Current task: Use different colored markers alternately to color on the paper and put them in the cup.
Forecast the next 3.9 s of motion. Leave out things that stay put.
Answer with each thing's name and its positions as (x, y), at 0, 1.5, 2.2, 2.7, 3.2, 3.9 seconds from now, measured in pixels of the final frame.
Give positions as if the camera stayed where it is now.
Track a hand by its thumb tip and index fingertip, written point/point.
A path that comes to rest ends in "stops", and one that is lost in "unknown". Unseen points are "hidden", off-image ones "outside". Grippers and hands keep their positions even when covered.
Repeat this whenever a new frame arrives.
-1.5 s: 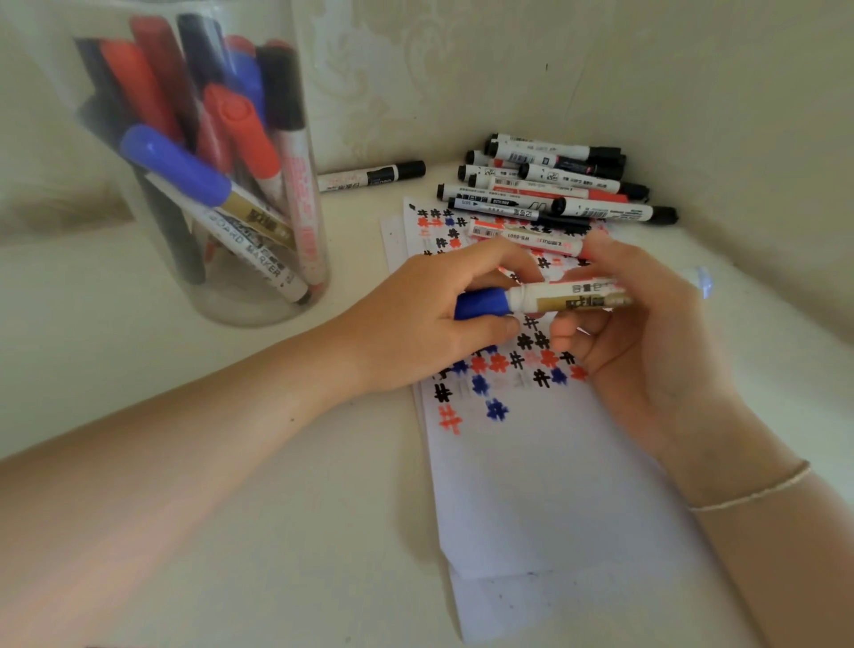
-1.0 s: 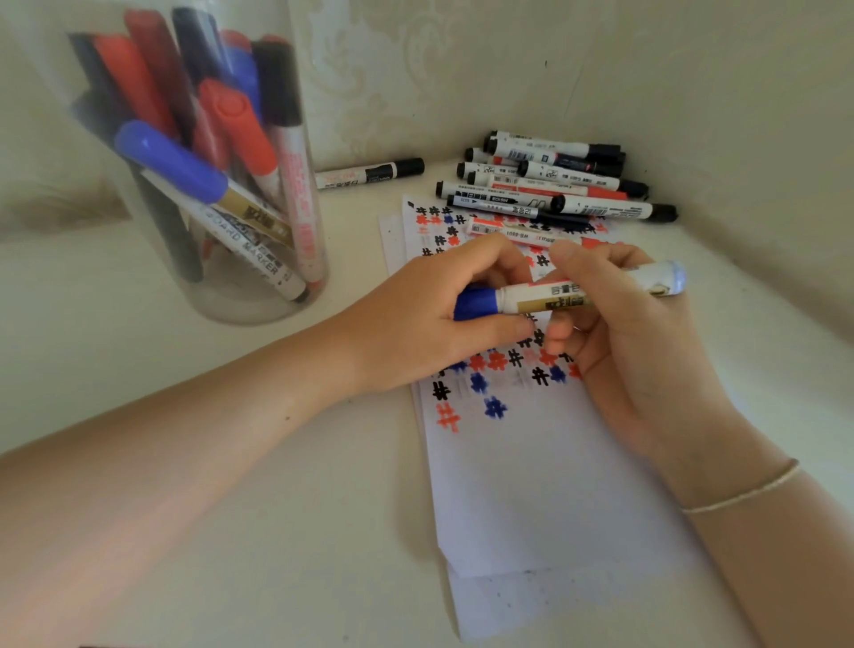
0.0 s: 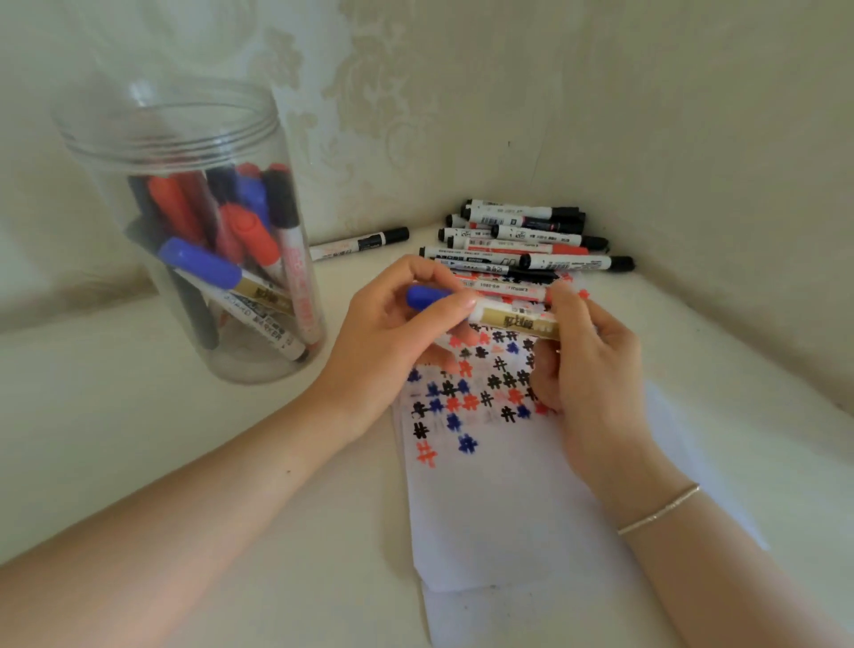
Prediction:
blue-capped marker with gold label: (491, 314) (221, 135) hidden hidden hidden hidden
red and white marker: (514, 289) (427, 165) (587, 121) (726, 111) (584, 346) (593, 343)
red marker cap: (574, 293) (413, 267) (413, 234) (413, 207) (438, 278) (460, 336)
left hand: (469, 300)/(463, 295) (243, 127)/(216, 91) (548, 168)/(547, 219) (543, 166)/(491, 207) (468, 320)/(445, 339) (471, 333)/(440, 352)
right hand: (558, 284)/(547, 325) (414, 105)/(436, 86) (467, 90)/(521, 160) (635, 75)/(626, 139) (492, 361)/(521, 382) (497, 383)/(527, 398)

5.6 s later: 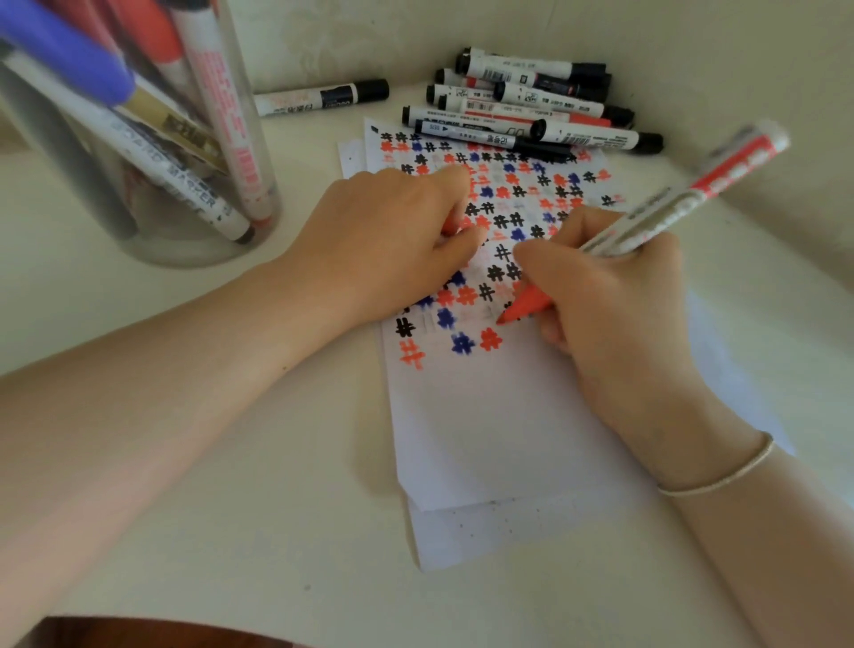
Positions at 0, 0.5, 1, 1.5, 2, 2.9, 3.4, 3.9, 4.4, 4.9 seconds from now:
red and white marker: (640, 223) (663, 224) (609, 219) (554, 222) (542, 118) hidden outside hidden hidden hidden
red marker cap: (460, 227) (473, 222) (482, 230) (446, 214) (420, 98) hidden outside hidden hidden hidden
white marker with black cap and ringed end: (316, 98) (316, 98) (316, 98) (316, 98) (316, 98) (306, 93) outside outside outside (706, 140)
black marker cap with clip: (371, 89) (371, 89) (371, 89) (371, 89) hidden hidden hidden outside (402, 65) (407, 141)
left hand: (481, 213)/(447, 222) (510, 236)/(531, 212) (540, 234)/(556, 216) (525, 164)/(494, 270) (506, 25)/(482, 71) unknown
right hand: (518, 253)/(550, 279) (613, 181)/(618, 201) (561, 167)/(566, 204) (602, 169)/(618, 236) (592, 104)/(627, 128) (372, 86)/(327, 58) (375, 43)/(355, 20) outside outside (570, 104)/(557, 170)

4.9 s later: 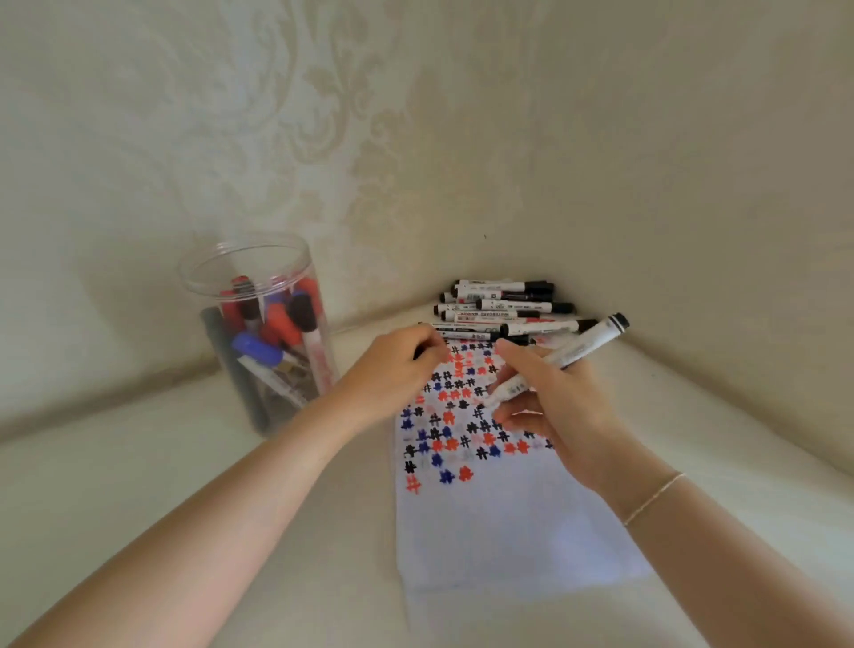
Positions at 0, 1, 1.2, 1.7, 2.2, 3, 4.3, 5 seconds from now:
white marker with black cap and ringed end: (556, 361) (554, 399) (555, 401) (560, 402) (558, 399) (565, 402) (506, 405) (365, 175)
black marker cap with clip: (420, 350) hidden hidden hidden hidden (458, 398) (471, 399) (283, 99)
left hand: (451, 344)/(456, 355) (466, 380)/(436, 413) (465, 380)/(437, 413) (472, 389)/(438, 417) (470, 389)/(437, 415) (478, 416)/(472, 381) (480, 374)/(453, 418) (338, 118)/(309, 92)
right hand: (490, 346)/(493, 374) (498, 426)/(521, 440) (497, 428)/(516, 444) (494, 424)/(515, 441) (500, 422)/(519, 439) (541, 381)/(547, 390) (546, 371)/(558, 404) (426, 212)/(414, 242)

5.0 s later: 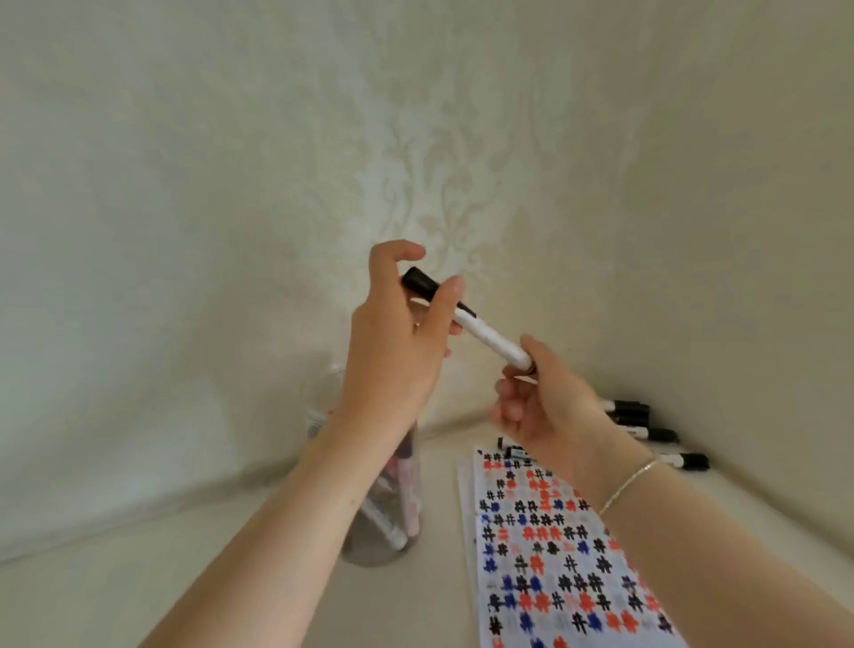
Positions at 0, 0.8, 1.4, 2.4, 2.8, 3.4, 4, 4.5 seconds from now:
white marker with black cap and ringed end: (472, 322) (385, 346) (358, 343) hidden hidden hidden hidden hidden
black marker cap with clip: (422, 283) (381, 294) (348, 290) hidden hidden hidden hidden hidden
black whiteboard marker with lettered white barrel: (541, 444) (535, 433) (483, 372) (526, 375) (588, 408) (661, 423) (683, 564) (670, 554)
black whiteboard marker cap: hidden hidden hidden (486, 426) (494, 435) (508, 448) hidden hidden
left hand: (454, 277)/(432, 257) (401, 290)/(406, 280) (374, 287)/(371, 263) (478, 313)/(468, 324) (563, 439)/(568, 437) (569, 433)/(543, 424) (578, 544)/(531, 547) (579, 550)/(527, 551)
right hand: (518, 340)/(508, 371) (513, 452)/(501, 428) (482, 382)/(477, 387) (534, 331)/(528, 355) (527, 406)/(553, 415) (601, 395)/(608, 414) (605, 567)/(621, 592) (609, 582)/(634, 604)

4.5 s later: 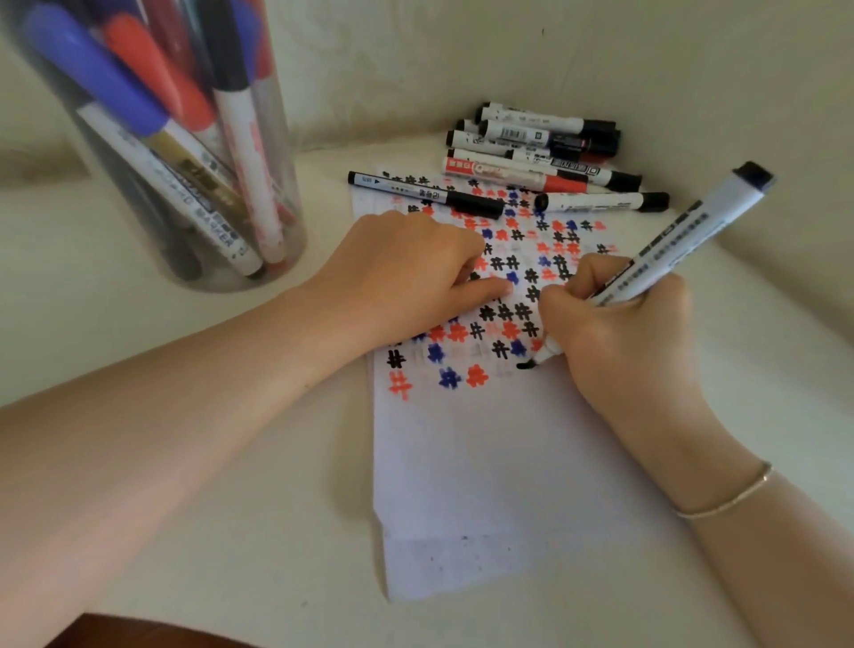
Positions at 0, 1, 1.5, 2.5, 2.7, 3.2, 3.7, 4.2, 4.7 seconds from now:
black whiteboard marker with lettered white barrel: (647, 265) (646, 266) (700, 268) (626, 269) (615, 259) (569, 267) (555, 252) hidden outside
black whiteboard marker cap: hidden hidden hidden (504, 275) (493, 253) (454, 249) (445, 240) hidden hidden
thin black pen: (426, 192) (426, 192) (426, 192) (426, 192) (426, 192) (426, 192) (426, 192) (426, 192) (412, 174)
left hand: (516, 275)/(448, 278) (517, 275)/(448, 278) (501, 242)/(495, 234) (540, 290)/(554, 261) (556, 261)/(562, 250) (527, 233)/(480, 272) (518, 200)/(478, 254) unknown
right hand: (547, 307)/(571, 328) (546, 309)/(565, 331) (561, 248)/(602, 280) (583, 230)/(590, 259) (610, 206)/(566, 238) (618, 216)/(643, 273) (599, 224)/(625, 268) outside (462, 181)/(435, 153)

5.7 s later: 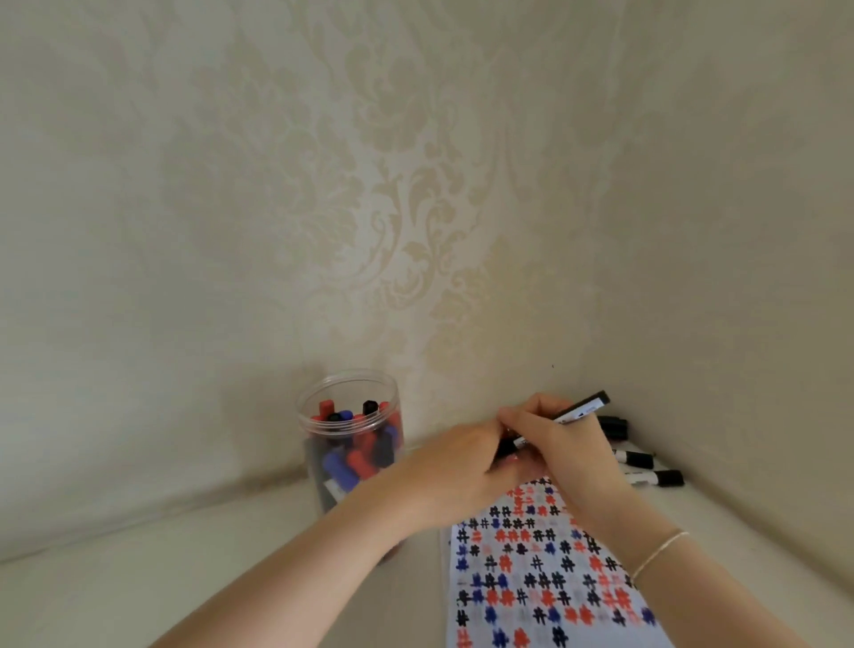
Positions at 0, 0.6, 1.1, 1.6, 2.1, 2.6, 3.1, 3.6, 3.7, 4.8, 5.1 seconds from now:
thin black pen: (554, 422) (572, 422) (660, 570) (645, 571) (641, 567) (637, 570) (645, 569) (661, 566) (662, 565) (571, 558) (566, 570)
thin black pen cap: (506, 448) (507, 444) (516, 523) (525, 526) (524, 525) (523, 523) (523, 524) (556, 534) (557, 534) (540, 545) (537, 562)
left hand: (547, 461)/(533, 448) (555, 445)/(531, 477) (557, 536)/(514, 538) (563, 555)/(512, 549) (563, 555)/(510, 546) (563, 555)/(509, 544) (560, 552)/(510, 540) (563, 550)/(560, 553) (563, 551)/(560, 555) (543, 495)/(538, 547) (544, 508)/(522, 563)
right hand: (499, 410)/(513, 431) (529, 400)/(548, 429) (586, 548)/(611, 582) (589, 569)/(605, 600) (593, 576)/(612, 603) (590, 577)/(605, 602) (590, 566)/(610, 592) (635, 525)/(638, 548) (635, 523)/(636, 548) (577, 530)/(572, 561) (550, 548)/(558, 576)

